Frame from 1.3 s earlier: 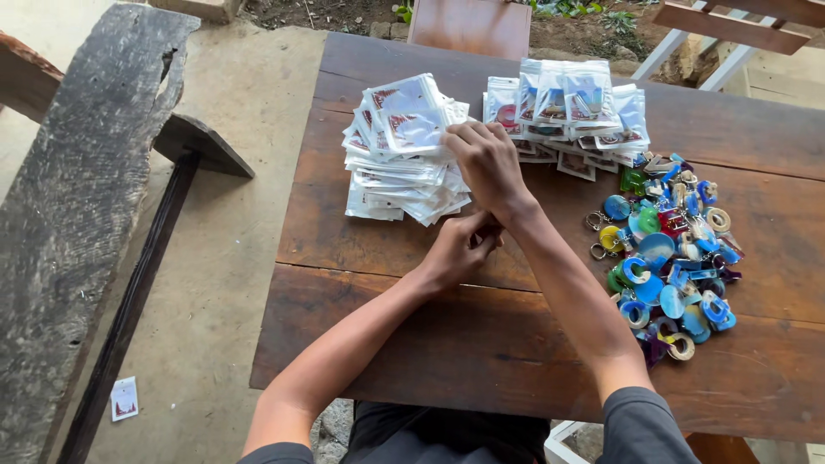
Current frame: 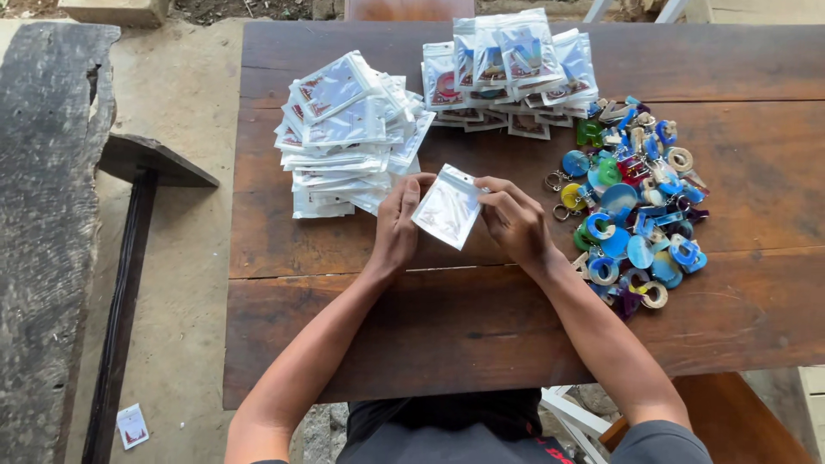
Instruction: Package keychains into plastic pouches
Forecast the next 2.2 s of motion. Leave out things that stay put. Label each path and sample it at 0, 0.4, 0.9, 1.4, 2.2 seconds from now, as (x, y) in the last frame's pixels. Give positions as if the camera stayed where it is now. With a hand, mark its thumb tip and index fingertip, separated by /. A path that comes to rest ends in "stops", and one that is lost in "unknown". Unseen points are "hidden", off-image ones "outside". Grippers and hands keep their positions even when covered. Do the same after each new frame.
small clear plastic pouch with white backing: (447, 206) (460, 219) (467, 214) (464, 213) (464, 224)
left hand: (412, 179)/(436, 175) (444, 203)/(456, 185) (474, 218)/(464, 187) (479, 229)/(461, 190) (475, 233)/(471, 196)
right hand: (483, 195)/(478, 203) (500, 181)/(487, 185) (479, 196)/(474, 189) (473, 204)/(471, 197) (472, 203)/(468, 194)

